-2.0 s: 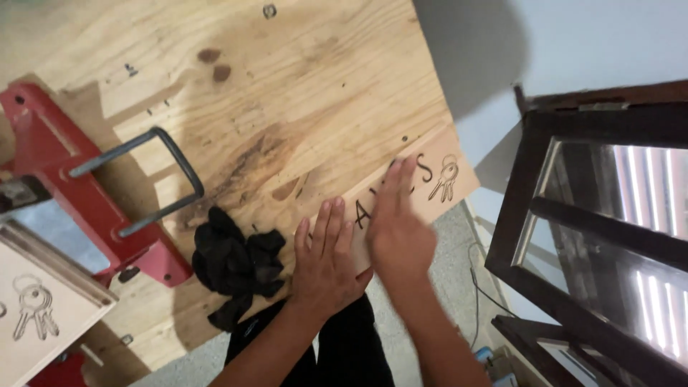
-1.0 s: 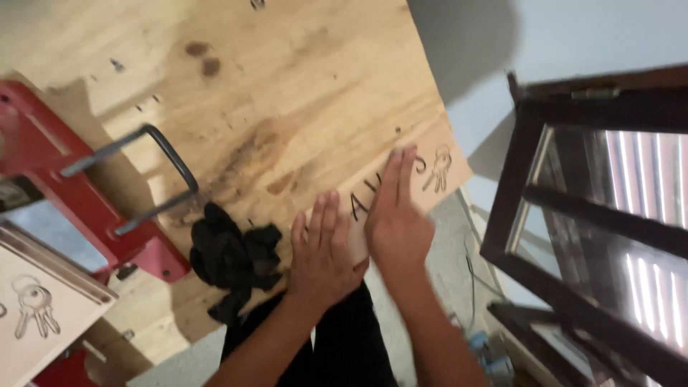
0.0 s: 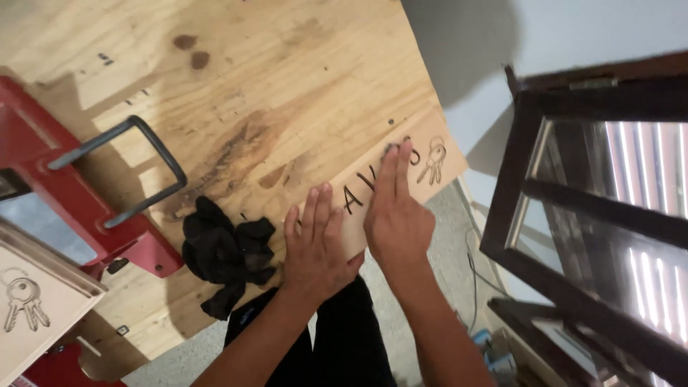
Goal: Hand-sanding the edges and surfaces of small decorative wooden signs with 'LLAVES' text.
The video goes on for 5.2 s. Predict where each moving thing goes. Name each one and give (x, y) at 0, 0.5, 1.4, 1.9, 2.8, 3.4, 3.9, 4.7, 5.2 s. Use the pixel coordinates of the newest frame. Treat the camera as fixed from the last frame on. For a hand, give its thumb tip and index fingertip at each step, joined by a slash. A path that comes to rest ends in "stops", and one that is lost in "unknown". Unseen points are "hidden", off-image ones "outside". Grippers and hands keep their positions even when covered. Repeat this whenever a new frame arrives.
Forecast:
dark folded sandpaper: (390, 147) (384, 152) (394, 175) (396, 164) (363, 173) (340, 179) hidden hidden hidden
left hand: (362, 241)/(338, 208) (360, 240)/(339, 209) (364, 239)/(340, 210) (361, 236)/(341, 210) (354, 258)/(329, 206) (346, 254)/(318, 207) (335, 246)/(314, 208) (337, 251)/(308, 208) (344, 257)/(308, 206)
right hand: (381, 195)/(393, 153) (378, 200)/(386, 159) (390, 212)/(400, 166) (395, 205)/(399, 164) (383, 211)/(386, 170) (357, 221)/(345, 179) (338, 213)/(353, 168) (345, 220)/(348, 170) (370, 202)/(370, 154)

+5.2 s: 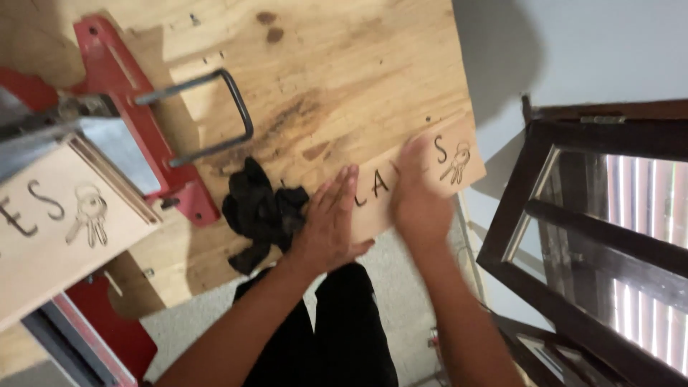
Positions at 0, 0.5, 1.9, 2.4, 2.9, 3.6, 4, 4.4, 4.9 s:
wooden LLAVES sign: (393, 185) (393, 185) (393, 185) (393, 185) (406, 177) (405, 184) (406, 173) stops
dark folded sandpaper: hidden hidden hidden hidden (405, 277) (485, 232) (477, 191) (466, 172) (458, 166)
left hand: (370, 232)/(354, 175) (376, 238)/(356, 176) (347, 203)/(351, 187) (421, 220)/(366, 170) (425, 175)/(432, 145) (386, 195)/(459, 219) (459, 121)/(461, 70) (456, 81)/(462, 33) (445, 76)/(450, 26)
right hand: (400, 186)/(408, 143) (389, 208)/(385, 163) unknown

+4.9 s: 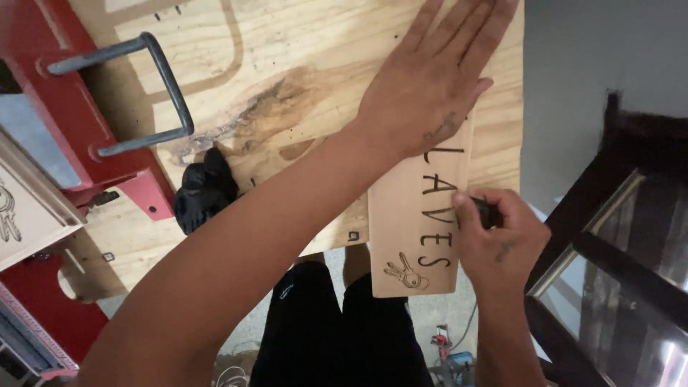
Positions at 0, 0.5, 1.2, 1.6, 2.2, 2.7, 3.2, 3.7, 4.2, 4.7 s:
dark folded sandpaper: (485, 212) (483, 212) (492, 158) (487, 178) (497, 150) (499, 139) (500, 115) (492, 178) (464, 132) (458, 140)
left hand: (492, 79)/(512, 2) (449, 56)/outside (446, 65)/outside (441, 58)/outside (447, 54)/outside (456, 46)/outside (470, 85)/outside (433, 61)/outside (441, 47)/outside (439, 46)/outside
right hand: (461, 193)/(469, 199) (461, 194)/(466, 207) (472, 140)/(478, 152) (468, 157)/(473, 171) (476, 131)/(479, 145) (479, 123)/(485, 137) (483, 98)/(491, 107) (463, 156)/(474, 177) (441, 118)/(446, 124) (442, 129)/(444, 136)

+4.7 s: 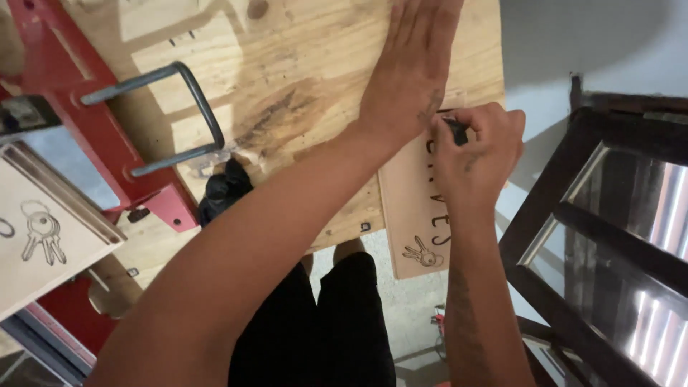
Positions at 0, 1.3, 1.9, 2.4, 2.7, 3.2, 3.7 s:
dark folded sandpaper: (457, 131) (450, 121) (458, 124) (454, 148) (431, 195) (419, 188) (420, 198)
left hand: (432, 49)/outside (453, 49)/outside (433, 42)/outside (432, 51)/outside (416, 51)/outside (431, 57)/outside (425, 55)/outside
right hand: (442, 122)/(444, 128) (431, 116)/(438, 122) (424, 123)/(441, 119) (430, 139)/(444, 146) (434, 153)/(444, 162) (443, 149)/(453, 173) (436, 151)/(450, 184)

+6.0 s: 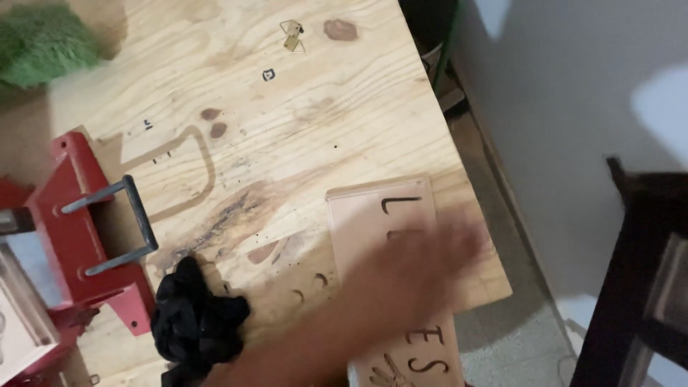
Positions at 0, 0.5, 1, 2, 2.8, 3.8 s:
wooden LLAVES sign: (392, 290) (392, 290) (389, 292) (376, 306) (389, 317) (379, 295)
black cloth: (197, 320) (197, 320) (197, 320) (439, 309) (410, 180) outside

